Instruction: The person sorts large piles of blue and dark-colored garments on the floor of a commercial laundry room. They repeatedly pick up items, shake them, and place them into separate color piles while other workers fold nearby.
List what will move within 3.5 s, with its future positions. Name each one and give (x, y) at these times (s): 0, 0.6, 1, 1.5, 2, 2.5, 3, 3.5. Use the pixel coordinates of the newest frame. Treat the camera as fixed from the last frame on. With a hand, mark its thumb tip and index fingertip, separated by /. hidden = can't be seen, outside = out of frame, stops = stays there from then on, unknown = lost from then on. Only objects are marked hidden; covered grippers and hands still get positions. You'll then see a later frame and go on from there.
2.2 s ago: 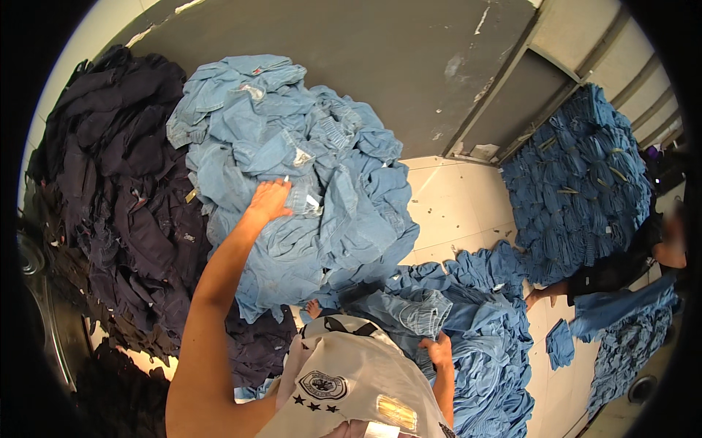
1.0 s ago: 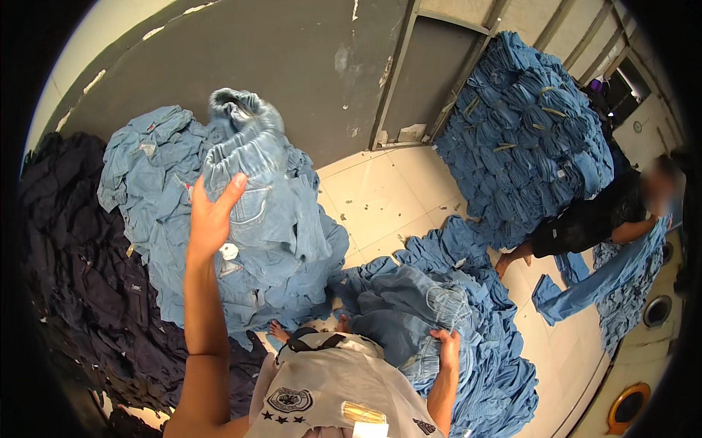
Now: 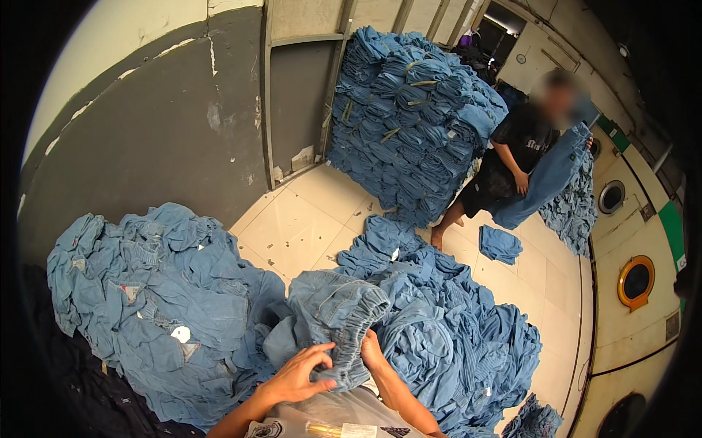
bunch of light blue jeans: (335, 318) (339, 325) (341, 328) (359, 330) (377, 332) (345, 357) (312, 405) (295, 432)
light blue elastic-waist jeans: (302, 334) (307, 326) (254, 306) (309, 323) (219, 349) (260, 375) (310, 422) outside
left hand: (336, 384)/(333, 361) (320, 347)/(320, 320) (236, 318)/(238, 295) (312, 337)/(316, 322) (157, 373)/(164, 375) (264, 399)/(249, 378) outside/(319, 418) outside/(302, 435)
right hand: (353, 333)/(346, 327) (344, 330)/(344, 324) (360, 327)/(359, 324) (369, 325)/(368, 322) (415, 329)/(413, 329) (362, 360)/(364, 350) (345, 402)/(342, 392) (311, 412)/(306, 400)

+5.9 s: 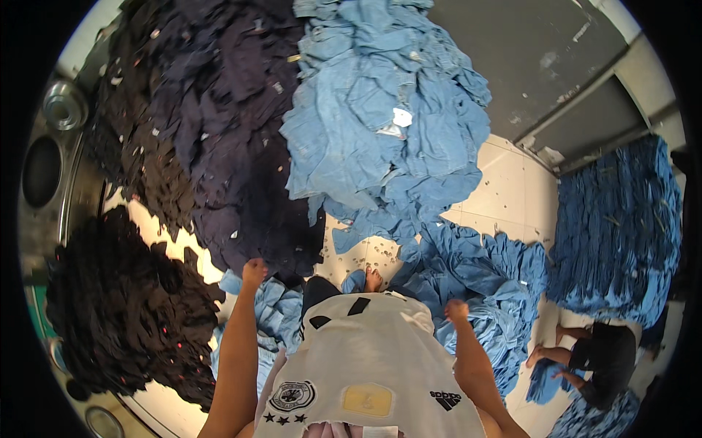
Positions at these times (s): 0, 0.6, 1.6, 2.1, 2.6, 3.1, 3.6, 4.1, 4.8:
blue denim jeans: hidden (408, 137) (447, 110) (456, 146) (485, 213) (529, 242) hidden (522, 272) hidden
bunch of light blue jeans: hidden hidden hidden hidden hidden (455, 150) (425, 134) (413, 92) (412, 95)
left hand: (264, 263)/(265, 265) (381, 179)/(383, 177) (445, 152)/(435, 153) (434, 177)/(420, 179) (508, 199)/(508, 206) (466, 150)/(462, 141) (421, 100)/(407, 98) (418, 110)/(409, 98) (386, 134)/(379, 127)
right hand: (448, 303)/(445, 304) (419, 302)/(416, 302) (490, 238)/(485, 240) (486, 153)/(476, 164) (548, 260)/(531, 240) (577, 251)/(588, 256) unknown

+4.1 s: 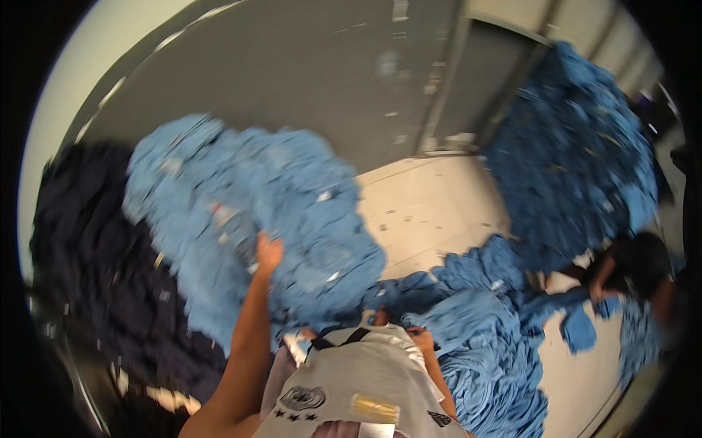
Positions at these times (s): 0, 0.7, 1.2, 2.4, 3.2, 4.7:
bunch of light blue jeans: (263, 224) (252, 248) (275, 236) (454, 301) (409, 331) (386, 319)
light blue elastic-waist jeans: hidden hidden hidden hidden (333, 274) (240, 261)
left hand: (276, 241)/(264, 232) (249, 310)/(243, 302) (301, 264)/(289, 248) (372, 270)/(378, 262) (316, 256)/(309, 251) (201, 287)/(188, 289)
right hand: (418, 332)/(423, 326) (391, 341)/(395, 339) (410, 328)/(411, 324) (493, 324)/(497, 310) (405, 350)/(405, 350) (393, 329)/(393, 329)

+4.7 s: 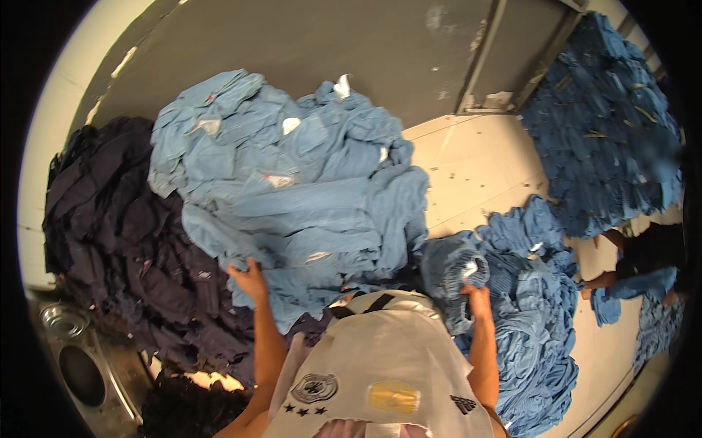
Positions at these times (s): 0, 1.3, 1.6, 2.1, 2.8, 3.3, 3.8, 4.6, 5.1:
bunch of light blue jeans: (455, 279) (420, 267) (410, 268) (517, 310) (528, 265) (509, 293) (444, 357) (450, 318) (483, 312)
light blue elastic-waist jeans: (291, 224) (381, 230) (385, 256) (483, 321) hidden hidden hidden hidden hidden
light blue elastic-waist jeans: hidden hidden hidden (386, 210) (539, 261) (513, 289) (444, 357) (391, 298) (463, 305)
left hand: (248, 258)/(232, 263) (423, 273)/(432, 260) (365, 207)/(350, 179) (365, 207)/(358, 195) (499, 322)/(498, 298) (499, 335)/(495, 315) (434, 361)/(441, 339) (349, 316)/(346, 299) (460, 343)/(458, 309)
right hand: (463, 289)/(462, 290) (413, 284)/(426, 270) (437, 280)/(445, 274) (535, 359)/(531, 357) (525, 272)/(515, 263) (500, 298)/(496, 286) (450, 359)/(461, 341) (463, 331)/(471, 317) (481, 317)/(483, 311)

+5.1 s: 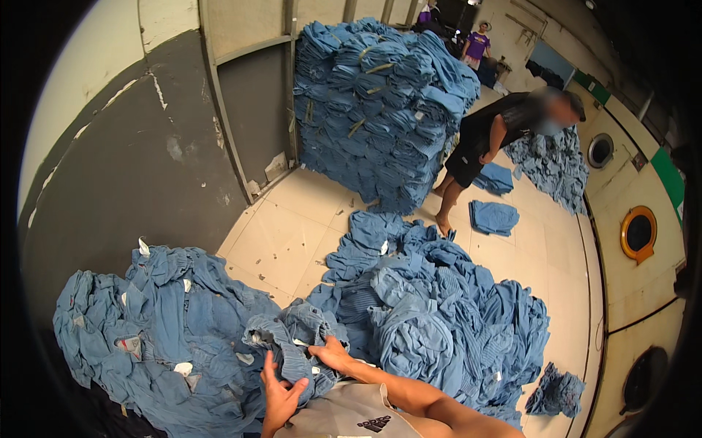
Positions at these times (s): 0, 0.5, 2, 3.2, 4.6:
bunch of light blue jeans: (307, 345) (304, 351) outside outside outside
light blue elastic-waist jeans: (274, 353) (240, 363) outside hidden hidden
left hand: (300, 380)/(276, 358) (234, 377)/(219, 365) outside outside (387, 422)/(385, 413)
right hand: (310, 350)/(322, 342) (304, 350)/(316, 343) outside outside outside

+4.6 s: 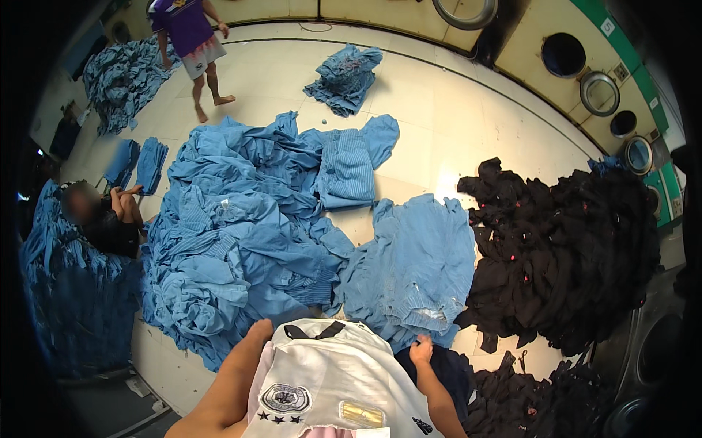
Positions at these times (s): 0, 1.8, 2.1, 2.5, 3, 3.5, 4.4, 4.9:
left hand: (277, 327)/(270, 325) (241, 362)/(241, 358) (222, 337)/(224, 333) (107, 265)/(107, 257) (203, 353)/(201, 351) (242, 279)/(244, 278) (295, 373)/(293, 369) outside
right hand: (413, 344)/(418, 337) outside (307, 416)/(307, 414) (332, 375)/(333, 370) (295, 412)/(297, 408) (252, 429)/(251, 426) outside outside

